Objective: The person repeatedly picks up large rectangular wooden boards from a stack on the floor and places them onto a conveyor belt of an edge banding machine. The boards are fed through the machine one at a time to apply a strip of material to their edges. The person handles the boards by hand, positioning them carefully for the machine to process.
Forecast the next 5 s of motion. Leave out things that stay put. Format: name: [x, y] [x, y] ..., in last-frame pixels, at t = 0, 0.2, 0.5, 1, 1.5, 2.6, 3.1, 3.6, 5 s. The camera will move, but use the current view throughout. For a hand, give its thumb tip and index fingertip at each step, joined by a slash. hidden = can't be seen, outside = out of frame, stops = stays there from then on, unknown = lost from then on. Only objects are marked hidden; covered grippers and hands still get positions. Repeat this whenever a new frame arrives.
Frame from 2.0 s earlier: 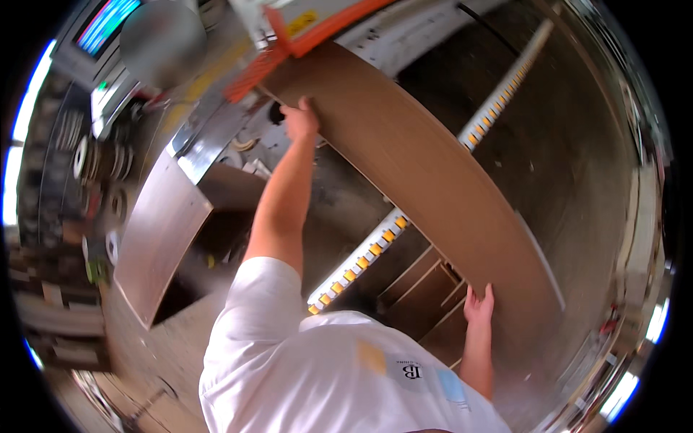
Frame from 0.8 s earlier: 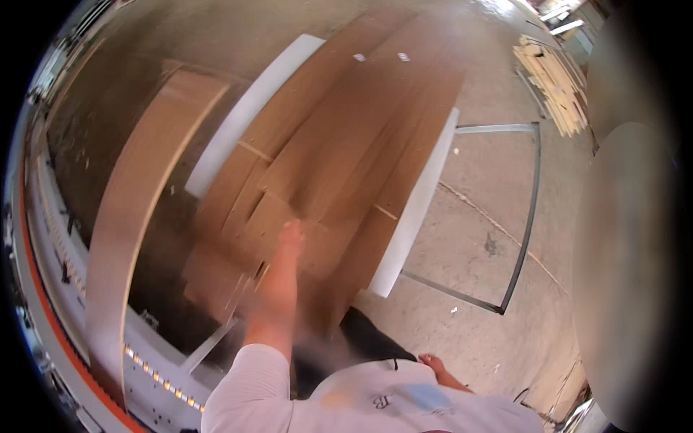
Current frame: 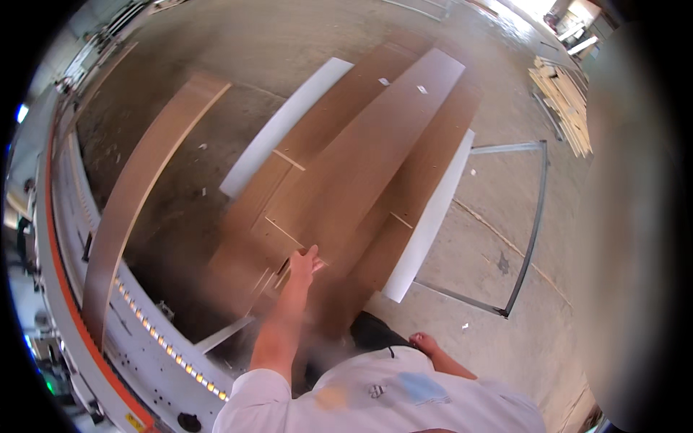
long brown wooden board with white label: [363, 162] [337, 202] [259, 327] [252, 370] [251, 372] [255, 376] [227, 409] [212, 404] [118, 162]
left hand: [315, 247]/[312, 250] [280, 287]/[277, 289] [225, 398]/[229, 398] outside outside [238, 429]/[228, 430] outside outside [227, 351]/[227, 344]
right hand: [411, 338]/[409, 341] [409, 309]/[407, 311] [386, 258]/[384, 263] [353, 276]/[358, 284] [355, 271]/[363, 276] [368, 245]/[367, 252] [323, 304]/[327, 307] [308, 295]/[314, 301] [359, 299]/[364, 301]

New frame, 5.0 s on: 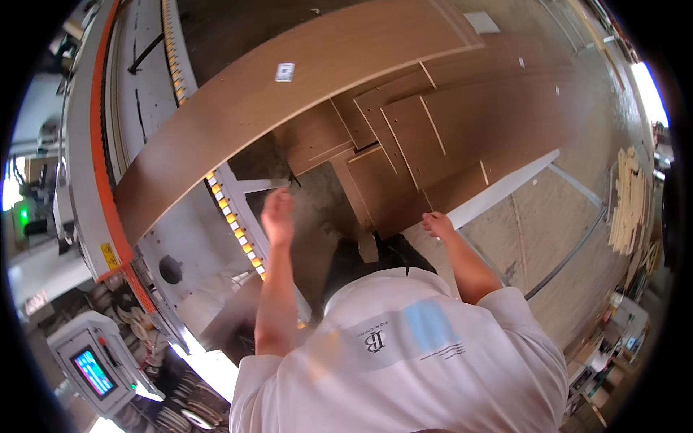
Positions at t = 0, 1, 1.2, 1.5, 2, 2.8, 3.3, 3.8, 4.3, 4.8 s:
long brown wooden board with white label: [504, 119] [514, 113] [514, 120] [508, 125] [503, 127] [382, 188] [351, 208] [329, 211] [295, 204] [279, 198]
left hand: [284, 198]/[285, 191] [368, 269]/[364, 266] [369, 270]/[368, 266] [350, 265]/[351, 262] [385, 175]/[386, 177] [197, 282]/[202, 281] [245, 293]/[224, 290] [250, 289]/[230, 285] [203, 293]/[192, 293] [188, 293]/[179, 294]
right hand: [423, 214]/[424, 218] [457, 173]/[466, 172] [472, 174]/[466, 178] [465, 175]/[456, 178] [430, 195]/[417, 199] [439, 205]/[433, 209] [449, 182]/[440, 186] [461, 176]/[454, 181] [422, 190]/[415, 199] [390, 193]/[388, 202]

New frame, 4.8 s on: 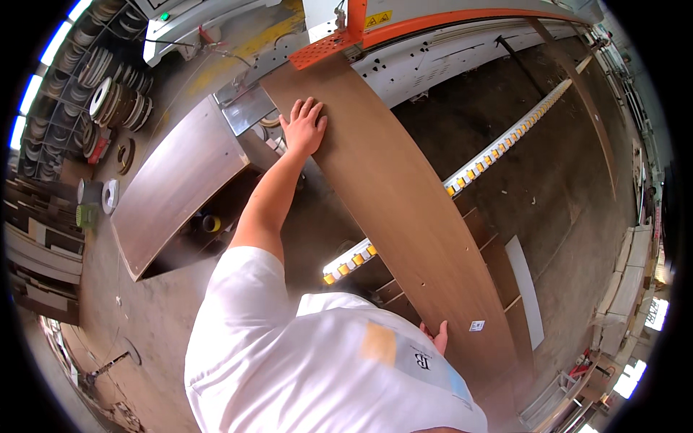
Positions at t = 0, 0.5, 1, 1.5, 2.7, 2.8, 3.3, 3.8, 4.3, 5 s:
long brown wooden board with white label: [412, 211] [426, 201] [463, 179] [588, 113] stops
long wide brown wooden board: [501, 350] [501, 350] [501, 350] [501, 350] [487, 370] [490, 369] [491, 366] [465, 346] [450, 320] [441, 305]
right hand: [447, 321]/[435, 318] [465, 309]/[455, 308] [490, 283]/[485, 282] [395, 331]/[396, 332] [341, 376]/[336, 373] [343, 374]/[338, 371] [376, 367]/[373, 364] [423, 360]/[416, 350] [417, 354]/[404, 345] [439, 370]/[434, 361]

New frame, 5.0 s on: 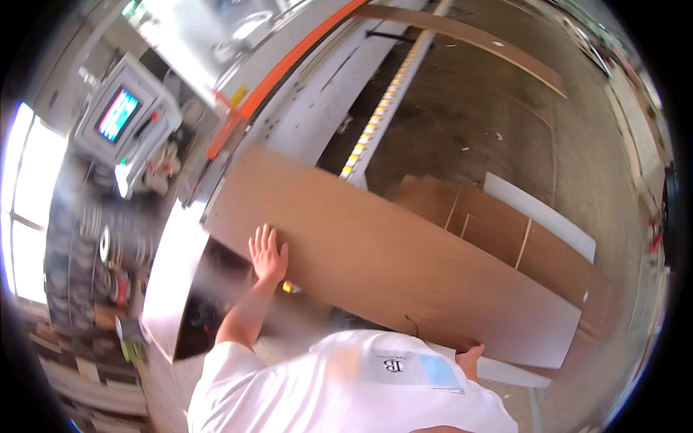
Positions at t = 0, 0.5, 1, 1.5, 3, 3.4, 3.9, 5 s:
long wide brown wooden board: [395, 265] [337, 245] [298, 224] [291, 208] [463, 18] stops
air blow gun with hose: hidden [154, 173] [154, 173] [154, 173] [159, 179] [131, 175] [339, 256] [494, 368]
left hand: [284, 246]/[273, 229] [263, 227]/[255, 213] [240, 207]/[230, 199] [240, 201]/[231, 194] [171, 177]/[168, 179] [145, 169]/[151, 165] [334, 260]/[332, 249] [474, 339]/[481, 327]
right hand: [484, 341]/[476, 336] [487, 335]/[477, 332] [480, 321]/[469, 320] [475, 305]/[465, 305] [458, 315]/[459, 321] [424, 318]/[428, 321] [402, 363]/[402, 364] [388, 399]/[387, 400]

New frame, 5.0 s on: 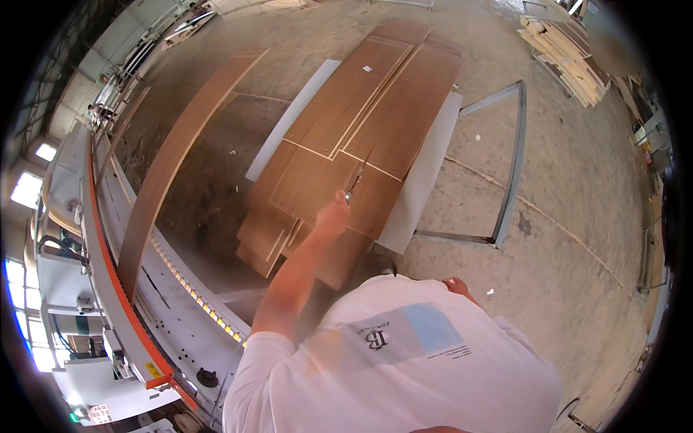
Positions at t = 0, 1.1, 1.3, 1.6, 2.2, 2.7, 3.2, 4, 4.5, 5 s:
air blow gun with hose: [350, 193] [285, 318] [304, 338] [280, 382] outside outside outside hidden hidden hidden
shorter wide brown wooden board with holes: [406, 108] [406, 108] [406, 108] [406, 108] [406, 108] [406, 108] [406, 108] [406, 108] [407, 132] [410, 135]
left hand: [347, 208]/[339, 201] [295, 326]/[287, 325] [307, 345]/[298, 341] [281, 389]/[274, 383] outside outside outside [309, 301]/[312, 299] [320, 309]/[325, 311] [328, 294]/[330, 296]
right hand: [443, 282]/[445, 281] [404, 252]/[407, 257] [361, 238]/[364, 245] [302, 262]/[308, 268] [307, 300]/[311, 298] [318, 289]/[322, 287] [364, 286]/[368, 286] [388, 243]/[395, 248] [400, 183]/[415, 188] [410, 181]/[419, 188]

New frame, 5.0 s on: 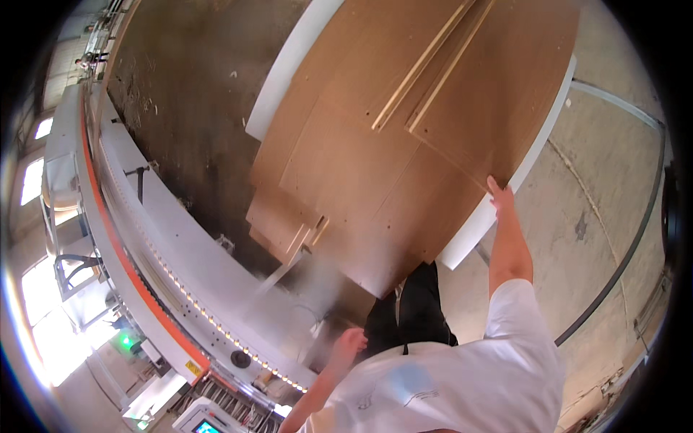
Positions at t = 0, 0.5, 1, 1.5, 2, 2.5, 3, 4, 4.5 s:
shorter wide brown wooden board with holes: [498, 87] [495, 80] [407, 214] [330, 309] [311, 338] [281, 353] [275, 348] [265, 331] [243, 305]
left hand: [360, 337]/[362, 333] [358, 300]/[361, 298] [338, 271]/[343, 270] [264, 363]/[271, 357] [270, 380]/[279, 379] [272, 393]/[269, 395] [278, 386]/[271, 388] [267, 384]/[274, 386] [250, 368]/[251, 367]
right hand: [490, 176]/[497, 181] [483, 182]/[474, 191] [398, 281]/[392, 285] [465, 240]/[464, 238] [457, 247]/[450, 242] [377, 295]/[377, 293] [361, 322]/[368, 321] [340, 311]/[349, 307] [295, 298]/[302, 285]

